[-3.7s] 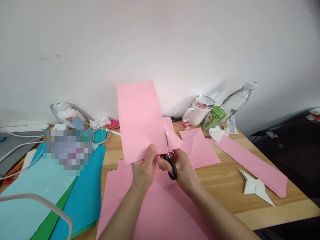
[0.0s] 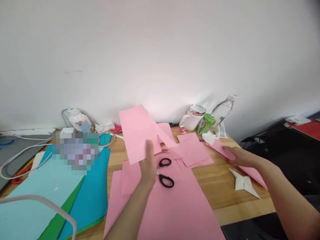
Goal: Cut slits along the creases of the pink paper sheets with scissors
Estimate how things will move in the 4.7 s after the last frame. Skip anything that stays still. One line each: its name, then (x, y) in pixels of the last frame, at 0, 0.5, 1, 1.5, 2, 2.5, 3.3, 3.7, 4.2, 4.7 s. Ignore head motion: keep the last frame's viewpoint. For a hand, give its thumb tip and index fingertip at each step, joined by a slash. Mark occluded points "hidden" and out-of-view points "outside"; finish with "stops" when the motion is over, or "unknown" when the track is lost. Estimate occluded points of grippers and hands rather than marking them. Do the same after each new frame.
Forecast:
creased pink paper sheet: (144, 133) (153, 142) (148, 135) stops
stack of pink paper strips: hidden (235, 153) (240, 157) (163, 142) (168, 139) (166, 140) (175, 134) (173, 140) (165, 139) (173, 133)
crumpled white tissue: (210, 138) (210, 138) (203, 141) stops
left hand: (152, 140)/(147, 134) (156, 147)/(155, 147) (165, 150)/(176, 153) (161, 141)/(165, 136) (151, 139)/(168, 139) (161, 140)/(168, 137) (176, 150)/(175, 136) (166, 143)/(168, 139) (150, 137)/(162, 135) (166, 144)/(167, 133)

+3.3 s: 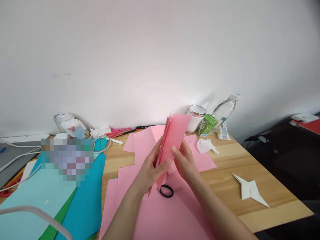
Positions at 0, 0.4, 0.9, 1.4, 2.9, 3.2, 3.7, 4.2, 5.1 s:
stack of pink paper strips: (169, 150) (166, 155) (159, 153) (169, 146) (170, 145) (170, 145) (169, 146) (164, 145) (163, 145)
left hand: (174, 160)/(173, 143) (163, 150)/(166, 145) (146, 144)/(160, 141) (163, 153)/(164, 140) (170, 159)/(159, 146) (168, 157)/(160, 146) (163, 152)/(160, 144) (149, 146)/(154, 155) (147, 148)/(150, 155)
right hand: (172, 146)/(170, 132) (177, 144)/(178, 126) (166, 150)/(166, 137) (171, 142)/(166, 144) (172, 141)/(169, 147) (173, 141)/(169, 146) (172, 142)/(170, 148) (173, 141)/(173, 146) (174, 141)/(173, 145)

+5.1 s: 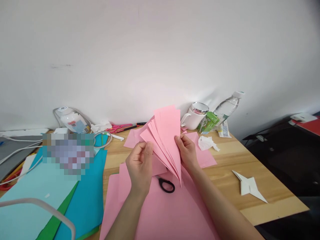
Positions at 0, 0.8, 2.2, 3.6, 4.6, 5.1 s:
left hand: (151, 144)/(153, 151) (148, 142)/(150, 140) (147, 144)/(140, 134) (145, 143)/(148, 144) (147, 144)/(149, 146) (151, 144)/(149, 140)

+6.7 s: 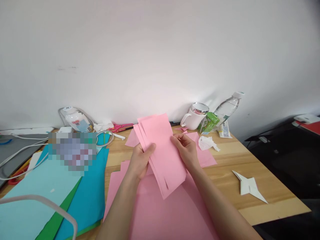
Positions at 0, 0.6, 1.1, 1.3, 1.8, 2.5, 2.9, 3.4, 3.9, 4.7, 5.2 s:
stack of pink paper strips: (161, 152) (143, 144) (139, 136) (136, 134) (139, 134) (141, 137) (142, 138) (147, 148) (154, 166) (147, 144) (147, 144)
single pink paper strip: hidden hidden hidden hidden (147, 127) (152, 130) (152, 131) (159, 130) (157, 136) (159, 148) (165, 155)
left hand: (159, 143)/(157, 141) (141, 137)/(140, 136) (139, 136)/(139, 135) (135, 136)/(134, 133) (144, 136)/(141, 130) (147, 137)/(147, 132) (148, 138)/(148, 132) (142, 140)/(143, 139) (131, 134)/(134, 130) (143, 137)/(155, 137) (163, 159)/(169, 149)
right hand: (172, 138)/(174, 140) (172, 155)/(169, 156) (174, 142)/(175, 140) (166, 152)/(164, 150) (171, 139)/(174, 141) (177, 136)/(181, 132) (178, 136)/(181, 132) (183, 133)/(186, 130) (183, 132)/(184, 127) (180, 135)/(183, 124) (180, 135)/(183, 125)

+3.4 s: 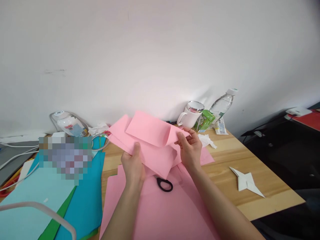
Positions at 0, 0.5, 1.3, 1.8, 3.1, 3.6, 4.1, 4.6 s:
stack of pink paper strips: (143, 150) (150, 169) (142, 147) stops
single pink paper strip: (155, 131) (153, 138) (156, 150) (162, 156) stops
left hand: (138, 142)/(139, 141) (126, 137)/(129, 133) (139, 139)/(152, 138) (160, 161)/(166, 150) (165, 162)/(165, 156) (166, 167)/(166, 157) (155, 144)/(167, 155) (165, 158)/(167, 160)

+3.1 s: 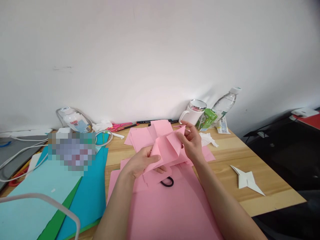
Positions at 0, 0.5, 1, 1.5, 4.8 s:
stack of pink paper strips: (143, 141) (143, 141) (143, 141) (143, 141) (189, 158)
left hand: (166, 157)/(166, 152) (167, 162)/(167, 153) (157, 140)/(168, 151) (166, 153)/(168, 156) (139, 141)/(138, 139)
right hand: (178, 132)/(180, 122) (178, 131)/(181, 123) (177, 132)/(181, 123) (176, 132)/(180, 123) (207, 171)/(193, 156)

